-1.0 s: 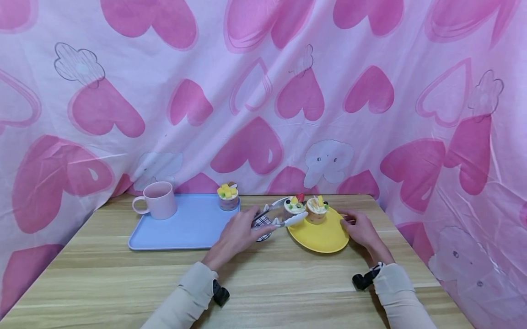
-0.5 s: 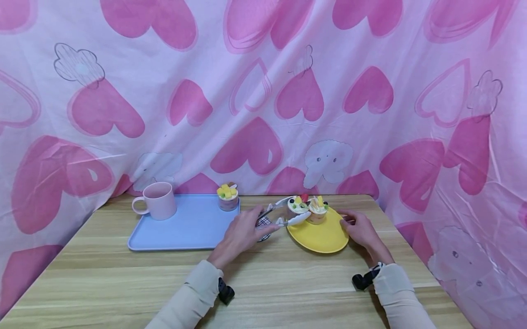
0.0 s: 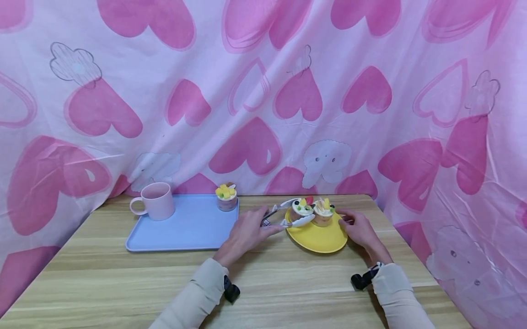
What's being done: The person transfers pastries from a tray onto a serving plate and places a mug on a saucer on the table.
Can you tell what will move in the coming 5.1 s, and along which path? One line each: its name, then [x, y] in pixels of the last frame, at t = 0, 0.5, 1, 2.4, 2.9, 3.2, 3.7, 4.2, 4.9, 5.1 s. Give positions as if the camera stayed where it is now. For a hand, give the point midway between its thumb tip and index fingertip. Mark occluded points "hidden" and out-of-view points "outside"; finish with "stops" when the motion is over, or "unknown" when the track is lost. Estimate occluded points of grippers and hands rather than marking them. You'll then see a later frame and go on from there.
white-tipped metal tongs: [279, 217] [280, 217] [278, 218] [272, 219] [264, 217] [258, 215] [243, 212] [230, 209] [216, 206] [212, 205]
left hand: [277, 225] [279, 225] [276, 225] [269, 227] [261, 223] [255, 223] [242, 217] [230, 215] [215, 213] [211, 212]

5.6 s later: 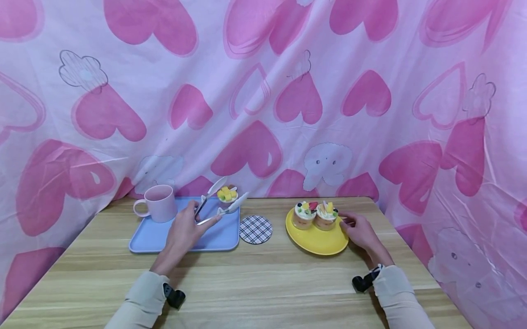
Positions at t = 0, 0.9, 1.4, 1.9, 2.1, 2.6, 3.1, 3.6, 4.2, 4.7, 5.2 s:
white-tipped metal tongs: [212, 207] [211, 212] [210, 213] [209, 212] [209, 212] [209, 212] [210, 211] [214, 210] [221, 211] [229, 214] [238, 217]
small cake with yellow mango topping: [227, 198] [227, 198] [227, 198] [227, 198] [227, 198] [227, 198] [228, 197] [233, 196] [242, 197] [250, 200] [259, 205]
left hand: [209, 214] [208, 221] [207, 223] [206, 221] [206, 221] [206, 221] [207, 220] [211, 218] [218, 221] [227, 223] [235, 228]

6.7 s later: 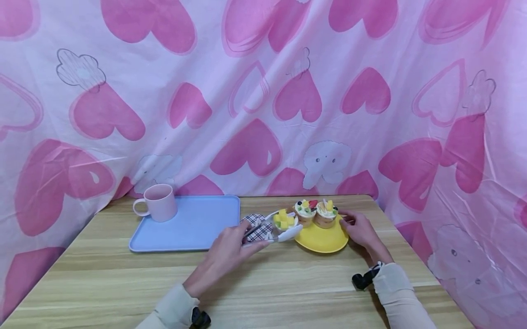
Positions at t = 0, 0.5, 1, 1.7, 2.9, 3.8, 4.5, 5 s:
white-tipped metal tongs: [263, 231] [268, 235] [278, 237] [279, 239] [269, 243] [269, 241] [254, 223] [244, 220]
small cake with yellow mango topping: [284, 224] [290, 227] [301, 230] [307, 230] [313, 231] [319, 230] stops
left hand: [260, 240] [264, 243] [274, 248] [276, 249] [264, 251] [266, 247] [253, 228] [244, 227]

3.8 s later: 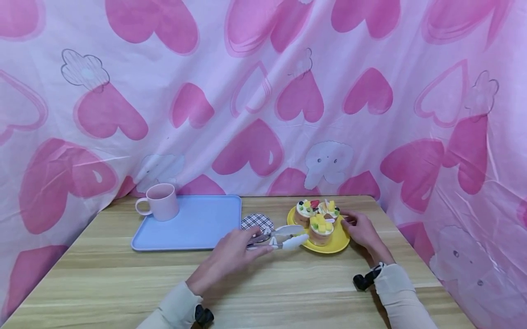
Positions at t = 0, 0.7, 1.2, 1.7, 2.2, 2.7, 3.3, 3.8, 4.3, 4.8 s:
white-tipped metal tongs: [271, 240] [256, 222] [246, 220] [233, 221] [212, 227] [197, 240] [192, 245] stops
left hand: [268, 247] [255, 228] [246, 226] [232, 228] [211, 233] [195, 247] [190, 255] [189, 259] [185, 256] [180, 222]
right hand: [344, 217] [343, 217] [343, 218] [343, 218] [343, 217] [343, 218] [343, 218] [348, 216] [358, 198] [335, 188]

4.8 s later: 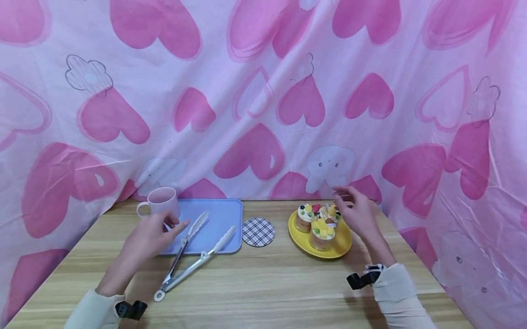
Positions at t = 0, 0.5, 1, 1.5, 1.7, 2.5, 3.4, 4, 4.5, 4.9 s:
pink mug: [164, 202] [164, 202] [164, 202] [164, 202] [164, 202] [167, 205] [175, 204] [193, 197] [199, 196] [214, 200]
left hand: [182, 226] [172, 202] [151, 199] [143, 201] [141, 202] [149, 208] [157, 207] [174, 201] [181, 201] [196, 204]
right hand: [336, 192] [302, 199] [275, 214] [269, 227] [268, 229] [268, 233] stops

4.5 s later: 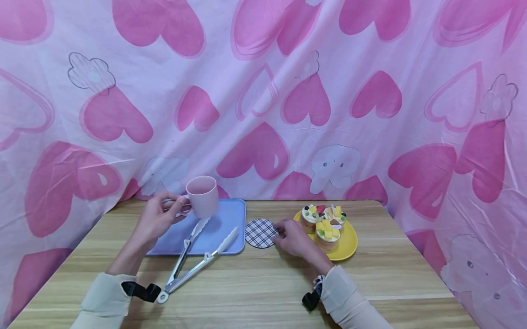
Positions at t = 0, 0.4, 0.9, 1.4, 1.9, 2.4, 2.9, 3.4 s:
pink mug: [202, 196] [217, 201] [236, 208] [252, 214] [261, 217] stops
left hand: [184, 201] [199, 204] [218, 209] [234, 213] [245, 214] [249, 219] [247, 217] [244, 217]

